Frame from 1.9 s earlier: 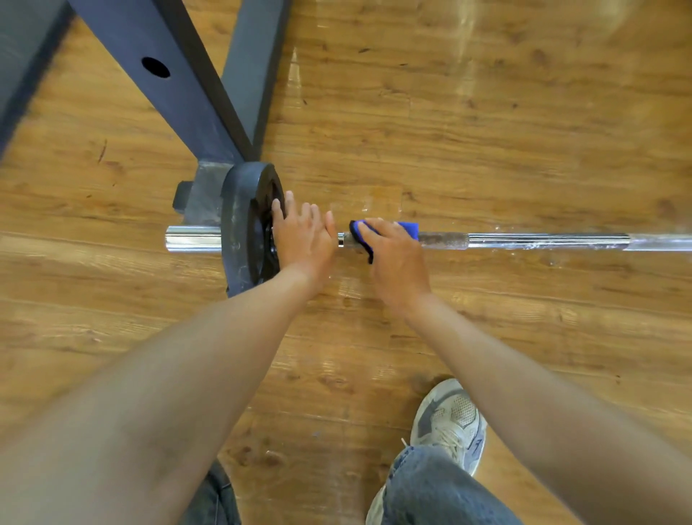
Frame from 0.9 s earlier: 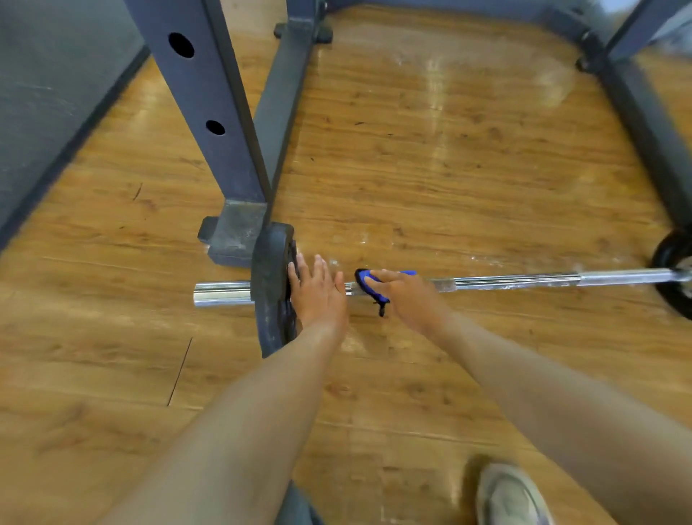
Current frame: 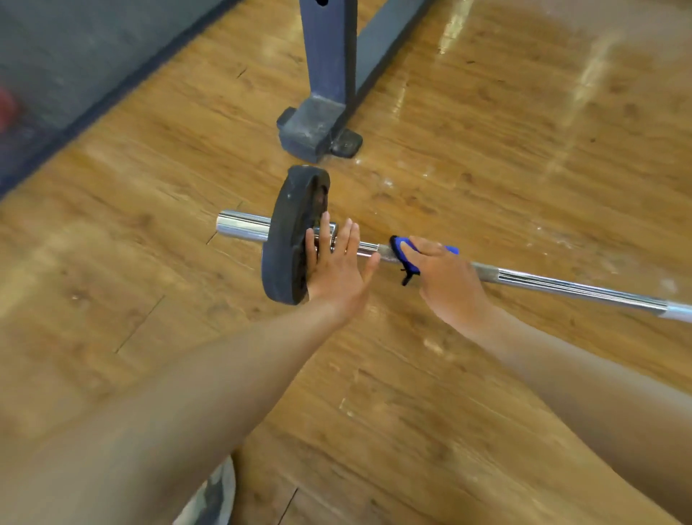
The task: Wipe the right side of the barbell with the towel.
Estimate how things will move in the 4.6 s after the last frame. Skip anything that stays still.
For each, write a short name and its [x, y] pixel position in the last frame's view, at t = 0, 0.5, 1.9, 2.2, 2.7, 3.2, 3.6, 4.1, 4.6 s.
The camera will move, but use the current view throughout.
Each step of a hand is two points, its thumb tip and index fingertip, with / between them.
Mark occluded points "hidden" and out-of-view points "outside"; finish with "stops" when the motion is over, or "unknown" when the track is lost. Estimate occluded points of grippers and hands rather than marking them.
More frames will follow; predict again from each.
chrome barbell with black plates: [546, 285] [533, 331] [550, 345] [546, 308] [538, 250] [517, 197] [508, 174] [516, 165] [519, 165]
blue towel with black trim: [419, 252] [419, 309] [452, 326] [440, 286] [424, 231] [409, 187] [438, 181] [412, 174] [416, 170]
left hand: [374, 251]/[353, 219] [351, 350]/[337, 293] [342, 351]/[338, 292] [339, 302]/[343, 246] [353, 227]/[362, 180] [374, 192]/[375, 142] [375, 183]/[380, 142] [382, 189]/[381, 146] [378, 185]/[371, 175]
right hand: [431, 273]/[407, 239] [426, 331]/[402, 305] [452, 345]/[430, 321] [459, 310]/[434, 270] [428, 245]/[412, 226] [420, 209]/[402, 180] [444, 200]/[432, 174] [425, 198]/[409, 171] [414, 192]/[404, 168]

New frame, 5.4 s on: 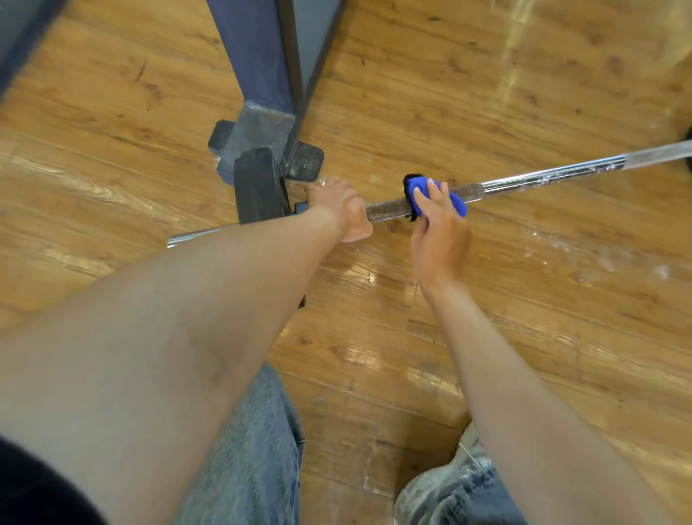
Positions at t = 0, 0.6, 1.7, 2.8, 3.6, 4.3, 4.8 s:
chrome barbell with black plates: [530, 180] [527, 171] [519, 159] [515, 150] [519, 188] [552, 279] [570, 343]
blue towel with black trim: [431, 198] [426, 193] [395, 193] [391, 192] [419, 212] [431, 268] [455, 312]
left hand: [355, 223]/[353, 210] [359, 218]/[358, 163] [361, 229]/[358, 159] [366, 233]/[358, 171] [384, 253]/[377, 181] [393, 305]/[398, 235] [394, 356]/[403, 290]
right hand: [431, 220]/[416, 194] [429, 209]/[411, 190] [414, 215]/[388, 192] [408, 207]/[388, 187] [439, 226]/[421, 208] [441, 294]/[422, 262] [471, 338]/[456, 302]

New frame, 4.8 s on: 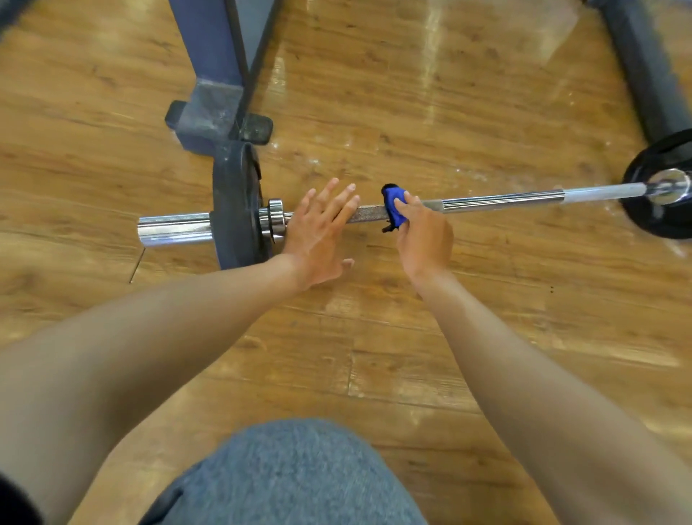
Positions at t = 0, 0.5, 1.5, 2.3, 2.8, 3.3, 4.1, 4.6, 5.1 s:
chrome barbell with black plates: [487, 201] [510, 245] [533, 332] [527, 314] [519, 276] [517, 219] [504, 168] [503, 159] [503, 155]
blue towel with black trim: [399, 207] [425, 237] [444, 316] [432, 291] [441, 257] [440, 209] [412, 149] [415, 126] [434, 124]
left hand: [356, 260]/[353, 194] [350, 295]/[358, 228] [402, 285]/[383, 252] [398, 257]/[381, 234] [401, 223]/[384, 195] [404, 173]/[395, 159] [404, 118]/[398, 109] [398, 105]/[386, 98] [394, 101]/[385, 112]
right hand: [415, 224]/[399, 199] [433, 263]/[425, 231] [447, 339]/[443, 312] [433, 322]/[426, 283] [441, 284]/[442, 244] [451, 229]/[442, 201] [420, 168]/[405, 138] [420, 149]/[416, 114] [433, 154]/[439, 115]

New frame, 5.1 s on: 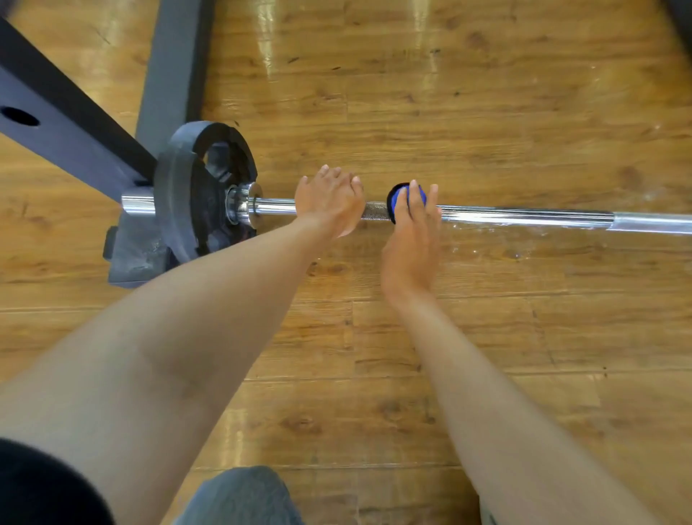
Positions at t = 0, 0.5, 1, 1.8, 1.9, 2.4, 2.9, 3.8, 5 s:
chrome barbell with black plates: [508, 218] [512, 215] [506, 214] [509, 217] [505, 222] [507, 235] [507, 235] [510, 214] [512, 216]
blue towel with black trim: [407, 202] [411, 200] [381, 202] [383, 207] [397, 212] [402, 227] [381, 231] [410, 204] [406, 210]
left hand: [351, 177]/[346, 182] [351, 177]/[347, 175] [352, 172]/[349, 166] [362, 155]/[349, 142] [359, 158]/[345, 147] [355, 183]/[346, 171] [361, 197]/[344, 181] [357, 170]/[343, 172] [366, 158]/[349, 132]
right hand: [413, 241]/[410, 190] [427, 246]/[420, 190] [393, 240]/[377, 186] [387, 237]/[379, 194] [403, 241]/[400, 196] [411, 262]/[403, 215] [383, 269]/[379, 220] [408, 248]/[414, 189] [429, 226]/[402, 186]

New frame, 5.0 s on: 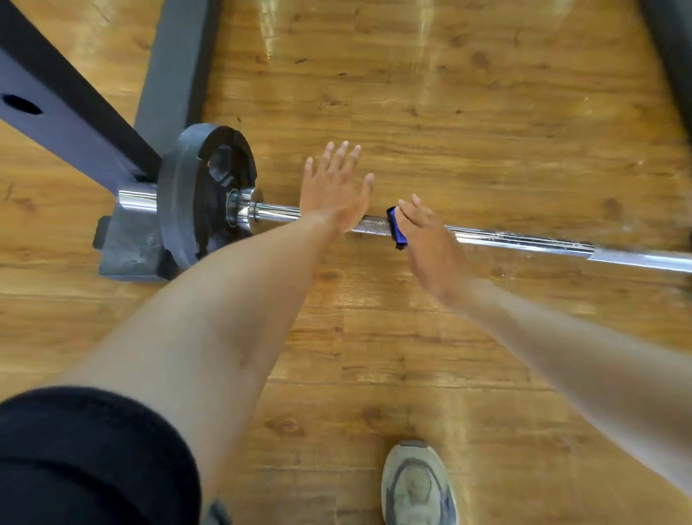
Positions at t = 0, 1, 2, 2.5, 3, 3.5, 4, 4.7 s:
chrome barbell with black plates: [503, 240] [513, 241] [509, 241] [510, 240] [514, 240] [505, 239] [512, 240] [499, 262]
blue towel with black trim: [403, 226] [431, 226] [439, 226] [444, 227] [466, 229] [458, 230] [469, 229] [441, 257]
left hand: [368, 172]/[353, 144] [397, 187]/[384, 170] [406, 184]/[391, 162] [414, 185]/[397, 161] [412, 163]/[389, 145] [412, 184]/[401, 162] [412, 180]/[397, 163] [412, 214]/[391, 199]
right hand: [424, 243]/[401, 202] [446, 265]/[434, 220] [452, 272]/[443, 218] [457, 266]/[447, 214] [465, 265]/[468, 212] [458, 274]/[461, 216] [465, 267]/[473, 214] [460, 300]/[443, 247]

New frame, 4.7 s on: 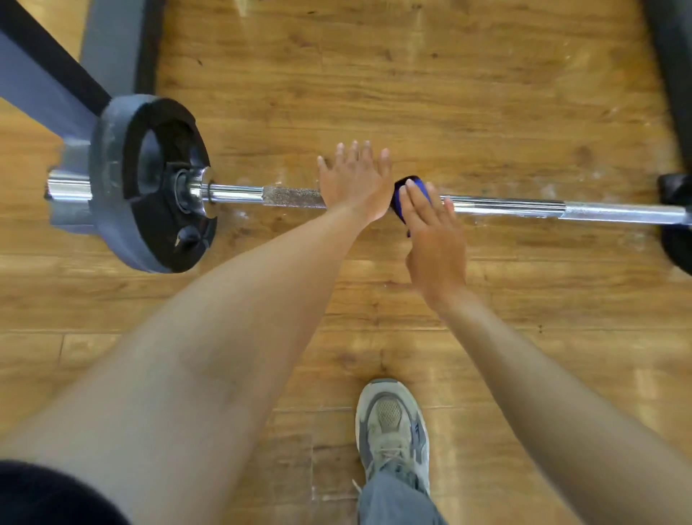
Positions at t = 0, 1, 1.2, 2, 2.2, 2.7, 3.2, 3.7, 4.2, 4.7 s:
chrome barbell with black plates: [470, 205] [483, 273] [489, 277] [513, 339] [524, 368] [565, 443] [535, 423] [476, 352] [449, 300] [471, 242]
blue towel with black trim: [412, 199] [417, 279] [430, 276] [463, 339] [462, 365] [498, 417] [463, 431] [503, 348] [486, 305] [433, 251]
left hand: [382, 155]/[362, 143] [387, 246]/[367, 225] [389, 254]/[363, 232] [408, 341]/[378, 303] [418, 376]/[386, 335] [453, 461]/[410, 413] [439, 438]/[406, 393] [413, 351]/[378, 320] [398, 290]/[363, 267] [381, 226]/[364, 202]
right hand: [430, 244]/[414, 189] [417, 298]/[409, 264] [468, 302]/[430, 267] [478, 358]/[461, 323] [480, 380]/[463, 349] [510, 439]/[495, 407] [497, 464]/[465, 415] [520, 381]/[505, 338] [501, 330]/[481, 283] [440, 286]/[427, 236]

